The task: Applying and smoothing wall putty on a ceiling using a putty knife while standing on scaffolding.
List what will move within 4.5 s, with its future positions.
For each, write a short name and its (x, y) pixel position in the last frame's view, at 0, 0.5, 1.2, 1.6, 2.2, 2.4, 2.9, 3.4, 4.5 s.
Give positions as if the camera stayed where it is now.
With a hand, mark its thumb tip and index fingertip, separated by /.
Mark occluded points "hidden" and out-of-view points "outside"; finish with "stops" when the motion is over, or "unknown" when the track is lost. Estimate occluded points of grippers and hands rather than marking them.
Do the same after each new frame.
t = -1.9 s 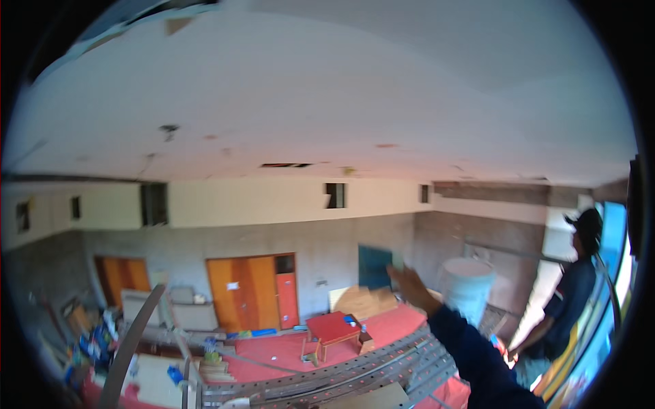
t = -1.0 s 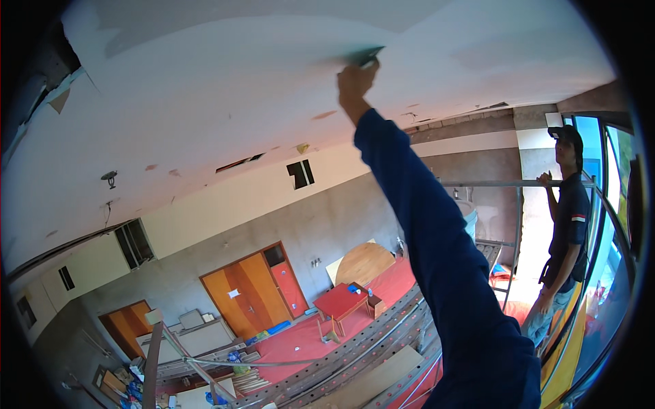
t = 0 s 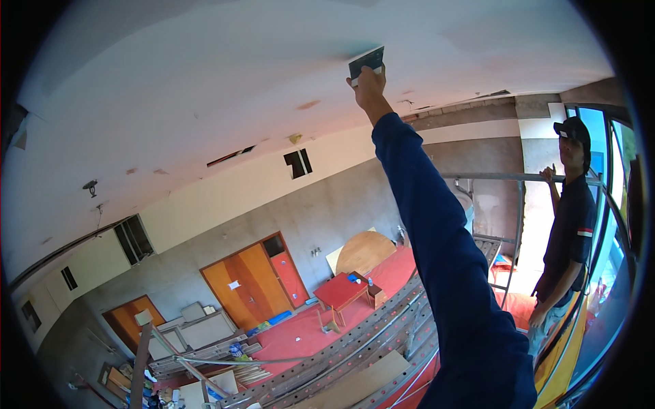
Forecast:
dark steel putty scraper with pale grip: (366, 65) (230, 135) (493, 362) (475, 364) (457, 366) (454, 367) (436, 355) (434, 343) (468, 267)
dark steel putty scraper with pale grip: hidden hidden (428, 378) (467, 362) (443, 367) (438, 365) (424, 347) (425, 350) (452, 304)
left hand: outside outside (430, 382)/(435, 372) (469, 366)/(469, 349) (445, 376)/(443, 360) (438, 367)/(439, 356) (426, 351)/(426, 350) (434, 354)/(431, 350) (453, 308)/(444, 297)
right hand: (359, 63)/(369, 54) (232, 160)/(220, 123) (499, 360)/(495, 356) (470, 369)/(469, 361) (455, 370)/(454, 363) (456, 367)/(454, 363) (447, 362)/(440, 341) (436, 350)/(437, 330) (475, 267)/(469, 259)

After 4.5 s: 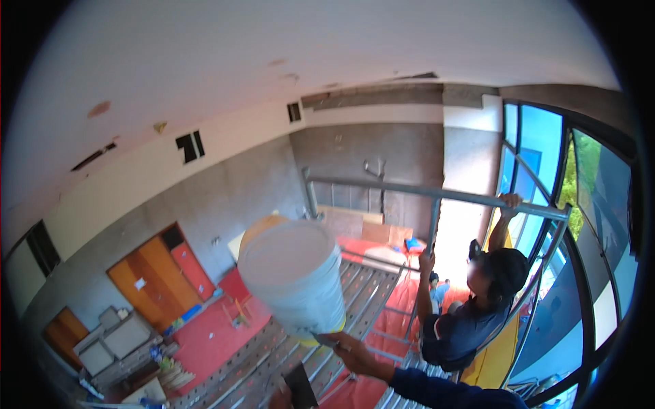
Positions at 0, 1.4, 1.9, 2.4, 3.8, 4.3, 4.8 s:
dark steel putty scraper with pale grip: (327, 339) (319, 359) (311, 364) (311, 364) (311, 364) (311, 364) (314, 371)
dark steel putty scraper with pale grip: (298, 388) (270, 383) (297, 376) stops
round white bucket lid: (288, 253) (288, 253) (288, 253) (288, 253) (276, 236) (150, 302) (241, 391)
left hand: (301, 391)/(290, 374) (244, 361)/(236, 362) (279, 373)/(274, 376) (301, 267)/(293, 256) (230, 213)/(224, 225) (98, 293)/(78, 290) outside
right hand: (337, 343)/(327, 331) (317, 351)/(313, 345) (328, 351)/(323, 344) (354, 240)/(350, 243) (319, 233)/(306, 214) (346, 305)/(339, 297) (324, 377)/(315, 355)

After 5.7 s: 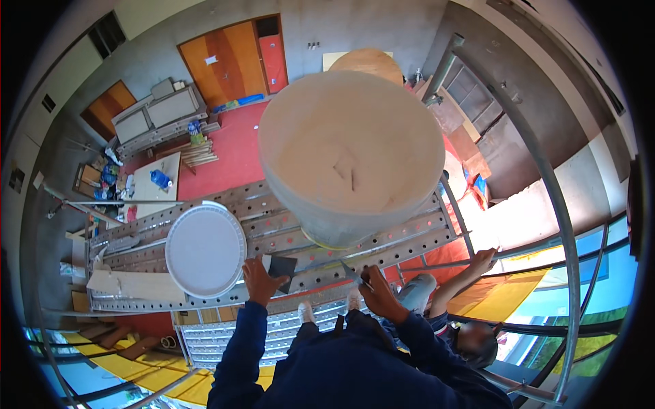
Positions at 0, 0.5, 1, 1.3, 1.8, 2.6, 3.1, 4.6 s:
dark steel putty scraper with pale grip: (353, 274) (329, 280) (353, 271) (345, 273) (334, 280) (344, 285) (344, 281) (477, 161)
dark steel putty scraper with pale grip: (278, 271) (305, 283) (290, 280) (296, 288) (299, 287) (286, 280) (302, 289) (269, 278)
left hand: (283, 276)/(261, 251) (297, 273)/(298, 270) (282, 281)/(286, 273) (287, 280)/(296, 274) (290, 278)/(299, 273) (283, 269)/(286, 263) (300, 275)/(303, 265) (259, 273)/(260, 265)
right hand: (361, 282)/(361, 270) (351, 298)/(338, 282) (361, 281)/(352, 260) (355, 280)/(348, 254) (345, 287)/(326, 273) (347, 273)/(340, 262) (348, 276)/(339, 267) (472, 184)/(471, 152)

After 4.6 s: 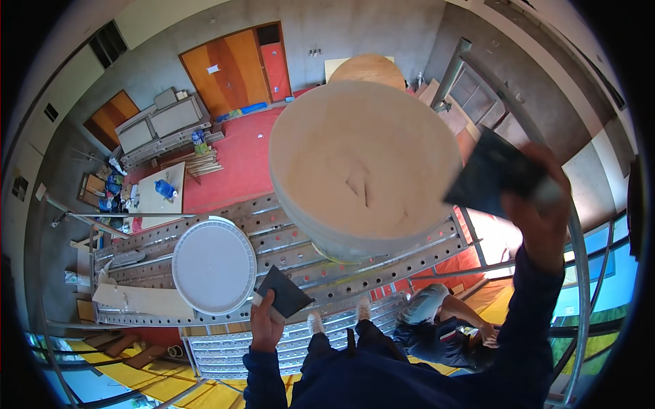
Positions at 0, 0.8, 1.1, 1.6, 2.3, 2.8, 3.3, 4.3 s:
dark steel putty scraper with pale grip: (499, 178) (335, 149) (356, 162) (350, 176) (384, 146) (332, 183) (334, 203) (351, 155)
dark steel putty scraper with pale grip: (280, 294) (287, 313) (285, 310) (288, 310) (284, 310) (273, 322) (286, 322) (236, 287)
left hand: (269, 290)/(270, 281) (269, 307)/(276, 298) (267, 304)/(273, 296) (270, 304)/(274, 296) (267, 305)/(272, 297) (257, 316)/(260, 309) (269, 317)/(273, 311) (217, 282)/(221, 268)
right hand: (493, 201)/(492, 167) (359, 135)/(340, 141) (376, 149)/(368, 152) (367, 164)/(371, 166) (380, 135)/(385, 130) (354, 159)/(337, 168) (347, 189)/(332, 196) (370, 148)/(353, 158)

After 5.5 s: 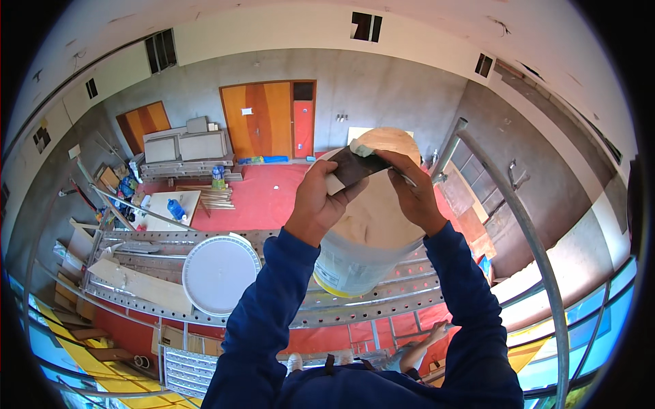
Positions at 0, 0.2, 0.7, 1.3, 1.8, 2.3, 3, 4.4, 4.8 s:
dark steel putty scraper with pale grip: (387, 164) (375, 189) (352, 232) (359, 200) (412, 148) (407, 167) (413, 172) (402, 170) (385, 191)
dark steel putty scraper with pale grip: (350, 169) (333, 171) (252, 253) (266, 242) (345, 171) (360, 167) (344, 185) (346, 186) (337, 188)
left hand: (334, 159)/(347, 151) (311, 160)/(322, 153) (229, 242)/(241, 234) (247, 229)/(262, 222) (325, 161)/(339, 158) (335, 152)/(350, 145) (327, 174)/(342, 169) (328, 178)/(340, 172) (313, 179)/(326, 172)
right hand: (395, 168)/(384, 148) (391, 189)/(372, 175) (359, 217)/(348, 227) (377, 194)/(363, 201) (410, 157)/(410, 136) (412, 173)/(404, 155) (409, 186)/(412, 171) (409, 181)/(399, 157) (405, 194)/(381, 176)

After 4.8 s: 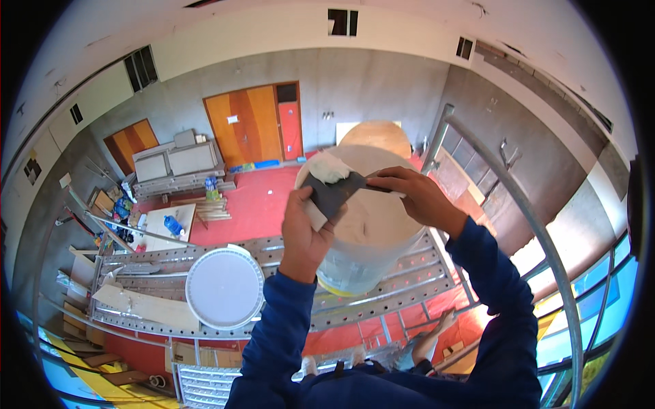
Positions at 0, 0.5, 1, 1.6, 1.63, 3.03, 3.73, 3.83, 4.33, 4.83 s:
dark steel putty scraper with pale grip: (380, 187) (379, 215) (402, 152) (424, 157) (424, 159) (422, 174) (408, 212) (408, 213) (452, 195) (529, 80)
dark steel putty scraper with pale grip: (330, 189) (280, 212) (335, 177) (329, 168) (327, 169) (363, 192) (338, 155) (362, 157) (443, 168) (298, 157)
left hand: (303, 183)/(316, 174) (255, 207)/(269, 194) (314, 171)/(327, 162) (305, 156)/(318, 148) (301, 157)/(315, 149) (341, 176)/(358, 168) (325, 147)/(337, 141) (345, 146)/(356, 141) (434, 172)/(449, 151) (291, 171)/(292, 153)
right hand: (401, 188)/(374, 172) (390, 199)/(377, 206) (415, 161)/(402, 142) (434, 168)/(427, 156) (436, 168)/(428, 156) (417, 203)/(438, 165) (432, 225)/(418, 201) (430, 225)/(414, 199) (471, 197)/(452, 173) (529, 88)/(534, 71)

